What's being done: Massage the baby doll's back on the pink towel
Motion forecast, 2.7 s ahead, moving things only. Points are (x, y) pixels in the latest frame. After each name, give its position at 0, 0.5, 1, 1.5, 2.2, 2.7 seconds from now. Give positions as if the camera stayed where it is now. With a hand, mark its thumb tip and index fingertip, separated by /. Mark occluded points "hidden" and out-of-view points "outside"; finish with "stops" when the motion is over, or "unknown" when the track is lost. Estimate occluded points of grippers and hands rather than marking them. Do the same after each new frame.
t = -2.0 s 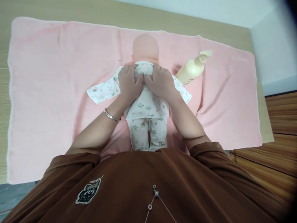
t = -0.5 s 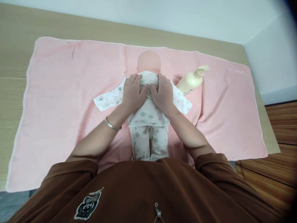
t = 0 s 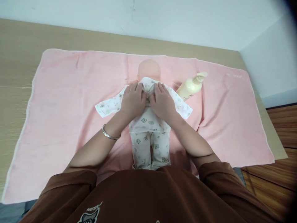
left hand: (145, 93)/(144, 85) (144, 91)/(141, 84) (140, 90)/(141, 85) (119, 77)/(123, 71) (150, 83)/(155, 80) (176, 60)/(196, 65)
right hand: (150, 95)/(155, 84) (150, 94)/(154, 86) (148, 97)/(149, 83) (143, 102)/(143, 87) (204, 87)/(206, 64) (190, 67)/(189, 62)

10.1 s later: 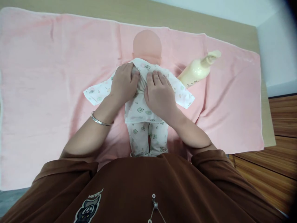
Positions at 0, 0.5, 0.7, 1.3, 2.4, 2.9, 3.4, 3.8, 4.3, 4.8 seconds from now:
left hand: (141, 69)/(140, 66) (147, 74)/(143, 66) (145, 73)/(140, 65) (144, 69)/(141, 65) (143, 72)/(141, 68) (149, 79)/(147, 68) (142, 69)/(141, 66) (146, 75)/(146, 70) (149, 77)/(149, 68) (150, 77)/(149, 65)
right hand: (148, 86)/(150, 71) (151, 78)/(155, 67) (149, 82)/(151, 71) (151, 79)/(152, 79) (148, 71)/(155, 74) (149, 71)/(154, 74) (146, 77)/(150, 81) (148, 73)/(152, 73) (148, 73)/(152, 67) (152, 68)/(155, 71)

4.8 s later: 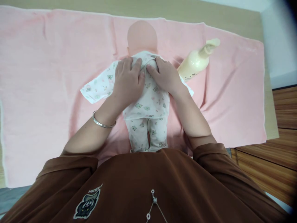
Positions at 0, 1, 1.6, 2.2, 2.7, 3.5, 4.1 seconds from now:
left hand: (146, 72)/(144, 59) (142, 66)/(137, 60) (143, 68)/(145, 68) (141, 73)/(142, 64) (140, 66)/(136, 58) (147, 73)/(146, 61) (141, 66)/(138, 60)
right hand: (148, 63)/(151, 65) (145, 64)/(151, 68) (146, 66)/(150, 52) (146, 66)/(152, 60) (144, 68)/(150, 63) (147, 66)/(154, 56) (145, 70)/(152, 60)

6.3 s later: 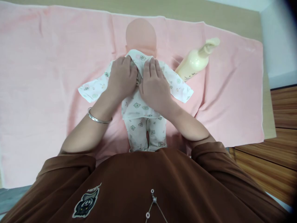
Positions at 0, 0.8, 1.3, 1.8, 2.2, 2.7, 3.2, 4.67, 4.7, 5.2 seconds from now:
left hand: (138, 66)/(141, 65) (141, 74)/(143, 61) (136, 64)/(139, 60) (133, 67)/(138, 59) (143, 72)/(141, 60) (142, 64)/(137, 56) (140, 68)/(136, 57) (134, 62)/(137, 63) (135, 62)/(137, 61) (146, 69)/(142, 72)
right hand: (140, 76)/(141, 61) (148, 69)/(149, 54) (142, 75)/(141, 63) (146, 73)/(152, 57) (149, 64)/(148, 66) (144, 70)/(147, 63) (145, 69)/(148, 66) (144, 76)/(151, 64) (144, 75)/(151, 64) (147, 72)/(154, 60)

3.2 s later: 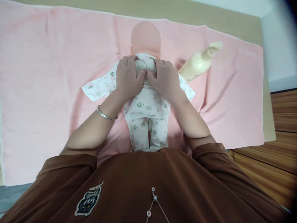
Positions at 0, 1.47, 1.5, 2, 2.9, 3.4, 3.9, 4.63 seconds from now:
left hand: (143, 69)/(140, 58) (138, 63)/(141, 64) (139, 63)/(140, 62) (150, 70)/(146, 72) (145, 67)/(142, 60) (146, 78)/(146, 63) (145, 68)/(143, 60) (148, 67)/(141, 62)
right hand: (149, 70)/(151, 67) (147, 77)/(154, 65) (147, 76)/(154, 65) (150, 73)/(157, 61) (148, 78)/(153, 64) (150, 68)/(157, 61) (149, 70)/(155, 68) (148, 68)/(155, 66)

